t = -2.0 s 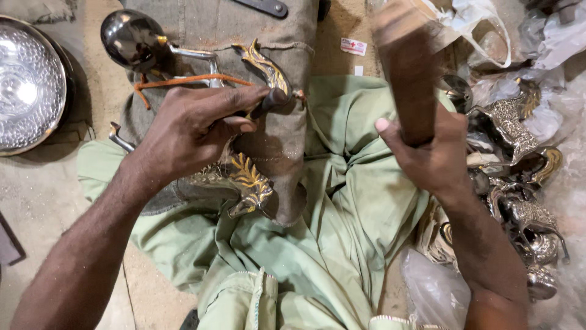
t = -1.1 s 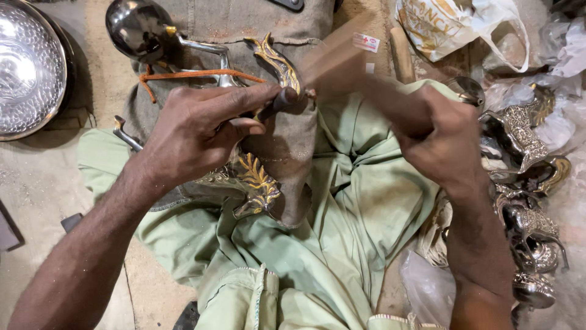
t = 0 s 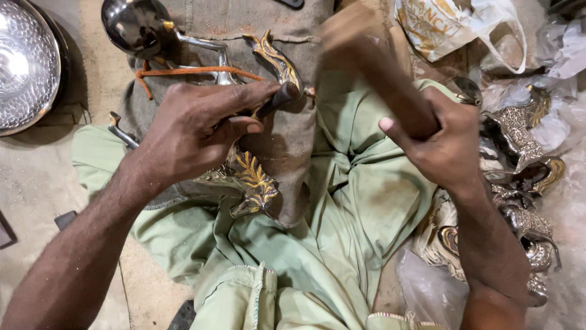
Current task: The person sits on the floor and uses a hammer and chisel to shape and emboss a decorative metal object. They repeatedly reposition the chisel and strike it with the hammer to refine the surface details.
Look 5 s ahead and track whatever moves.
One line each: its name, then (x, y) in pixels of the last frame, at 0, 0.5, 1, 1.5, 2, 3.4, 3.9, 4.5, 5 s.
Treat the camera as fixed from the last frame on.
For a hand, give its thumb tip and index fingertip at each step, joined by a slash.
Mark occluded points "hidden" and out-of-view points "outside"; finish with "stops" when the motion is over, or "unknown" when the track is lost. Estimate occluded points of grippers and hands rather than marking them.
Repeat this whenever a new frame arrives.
wooden mallet stick: (385, 78) (442, 66) (361, 88) (376, 80) (359, 129) (325, 148) (348, 133) (347, 129) (389, 86)
black-handled chisel: (277, 99) (279, 97) (281, 93) (278, 91) outside outside (41, 181) (87, 193) (87, 193)
brown-handled chisel: hidden hidden hidden hidden hidden (80, 192) (80, 192) (83, 186) (28, 177)
engraved metal horse figurine: (220, 145) (220, 145) (220, 145) (220, 145) (220, 145) (208, 110) (223, 119) stops
left hand: (259, 127)/(278, 82) (260, 123)/(278, 79) (258, 121)/(281, 77) (259, 118)/(273, 72) (22, 85)/outside outside (55, 184)/(51, 168) (108, 188)/(99, 208) (63, 180)/(55, 171)
right hand: (386, 122)/(403, 122) (379, 121)/(400, 113) (374, 123)/(404, 117) (388, 119)/(414, 106) (372, 160)/(387, 139) (227, 201)/(232, 177) (350, 94)/(356, 93) (345, 125)/(352, 113) (380, 126)/(378, 116)

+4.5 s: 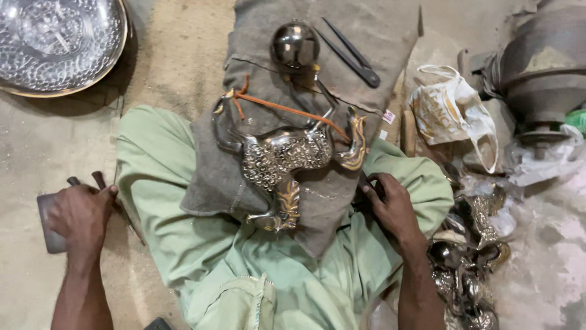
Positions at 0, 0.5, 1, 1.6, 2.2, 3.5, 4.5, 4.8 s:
wooden mallet stick: (368, 192) (415, 173) (379, 148) (299, 154) (306, 151) (255, 152) (264, 173) (296, 172)
brown-handled chisel: (100, 182) (107, 176) (240, 189) (248, 206) (267, 201) (267, 202) (260, 206) (233, 204)
left hand: (120, 187)/(101, 205) (122, 181)/(115, 171) (253, 206)/(247, 177) (267, 210)/(257, 185) (273, 212)/(269, 181) (268, 206)/(264, 185) (258, 203)/(258, 196) (243, 203)/(225, 188)
right hand: (366, 189)/(372, 180) (402, 201)/(397, 190) (371, 204)/(391, 172) (373, 180)/(370, 151) (363, 184)/(375, 158) (357, 181)/(365, 159) (375, 188)/(373, 165) (389, 187)/(382, 164)

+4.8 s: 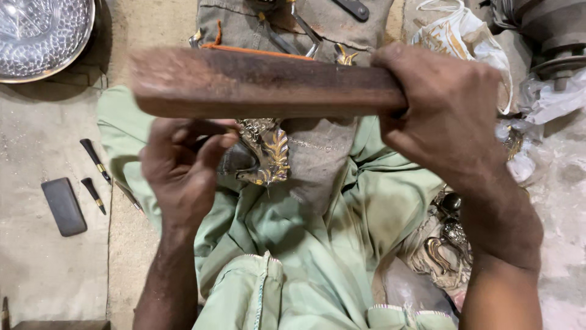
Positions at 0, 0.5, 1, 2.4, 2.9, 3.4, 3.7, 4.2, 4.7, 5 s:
wooden mallet stick: (275, 85) (238, 93) (368, 40) (245, 87) (339, 16) (319, 20) (191, 33) (267, 88) (218, 98) (272, 110)
brown-handled chisel: (211, 128) (230, 130) (228, 122) hidden (215, 114) (216, 115) (216, 117) (219, 125) hidden hidden
left hand: (227, 135)/(203, 116) (238, 138)/(233, 122) (232, 135)/(222, 108) (225, 127)/(223, 114) (226, 128)/(212, 95) (226, 131)/(212, 101) (223, 129)/(212, 100) (217, 132)/(210, 111) (202, 146)/(203, 118) (199, 148)/(209, 140)
right hand: (384, 96)/(372, 64) (342, 73)/(349, 56) (348, 89)/(342, 53) (381, 64)/(374, 34) (325, 56)/(314, 29) (346, 60)/(333, 23) (337, 61)/(342, 35) (379, 86)/(376, 54) (383, 101)/(380, 66) (383, 108)/(378, 69)

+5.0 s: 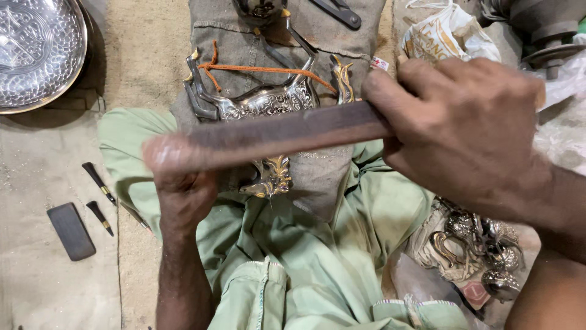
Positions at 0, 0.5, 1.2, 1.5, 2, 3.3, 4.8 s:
wooden mallet stick: (279, 133) (288, 129) (159, 109) (150, 96) (171, 125) (256, 135) (138, 109)
left hand: (207, 166)/(216, 158) (194, 156)/(160, 143) (227, 144)/(199, 129) (225, 146)/(197, 126) (219, 147)/(205, 133) (175, 152)/(165, 156) (203, 149)/(185, 138)
right hand: (383, 125)/(376, 91) (406, 110)/(394, 83) (314, 76)/(288, 33) (279, 95)/(265, 53) (314, 100)/(310, 64) (385, 120)/(372, 79) (309, 9)/outside

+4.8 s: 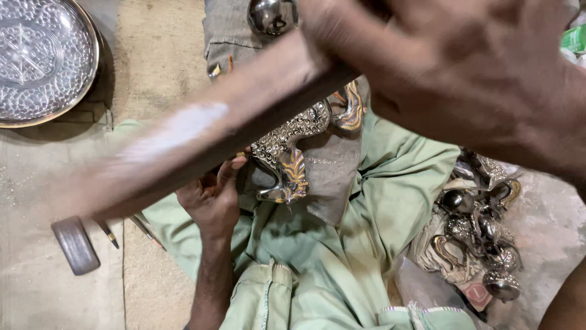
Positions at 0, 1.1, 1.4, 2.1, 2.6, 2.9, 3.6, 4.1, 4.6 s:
wooden mallet stick: (220, 119) (284, 107) (293, 90) (269, 123) (282, 118) (268, 130) (245, 125) (274, 127) (263, 122)
brown-handled chisel: (240, 154) (220, 157) (260, 141) (270, 146) (269, 147) (268, 149) (268, 154) (264, 156) (267, 148)
left hand: (236, 156)/(223, 147) (237, 160)/(206, 142) (279, 151)/(250, 129) (277, 150)/(248, 131) (277, 151)/(246, 130) (275, 154)/(252, 137) (277, 153)/(257, 133) (274, 152)/(262, 139) (276, 151)/(262, 129)
right hand: (361, 42)/(355, 24) (406, 102)/(435, 84) (401, 111)/(401, 78) (351, 77)/(359, 59) (363, 104)/(360, 66) (348, 113)/(357, 82) (373, 100)/(365, 83) (368, 111)/(358, 79) (368, 98)/(343, 63)

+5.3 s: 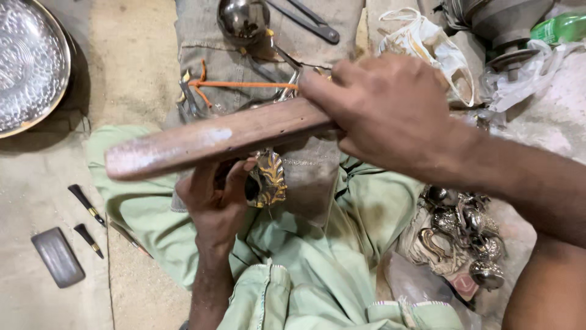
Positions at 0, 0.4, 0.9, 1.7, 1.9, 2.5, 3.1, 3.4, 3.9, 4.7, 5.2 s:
wooden mallet stick: (229, 136) (233, 70) (264, 82) (384, 63) (305, 89) (397, 72) (377, 84) (308, 107) (331, 97) (356, 81) (292, 87)
brown-handled chisel: (238, 159) (205, 147) (263, 131) (288, 113) (273, 125) (290, 118) (292, 120) (279, 131) (294, 124) (285, 120) (282, 126)
left hand: (242, 159)/(237, 147) (231, 155)/(188, 128) (266, 140)/(268, 116) (279, 142)/(289, 103) (282, 141)/(283, 118) (280, 143)/(292, 103) (278, 145)/(293, 107) (276, 142)/(289, 118) (279, 147)/(291, 114) (279, 141)/(283, 109) (267, 143)/(281, 113)
right hand: (333, 116)/(308, 76) (345, 108)/(339, 70) (361, 111)/(363, 76) (356, 107)/(366, 86) (362, 115)/(366, 95) (360, 115)/(368, 96) (361, 137)/(365, 119) (360, 140)/(368, 116) (361, 159)/(366, 126) (374, 131)/(397, 98) (367, 100)/(372, 69)

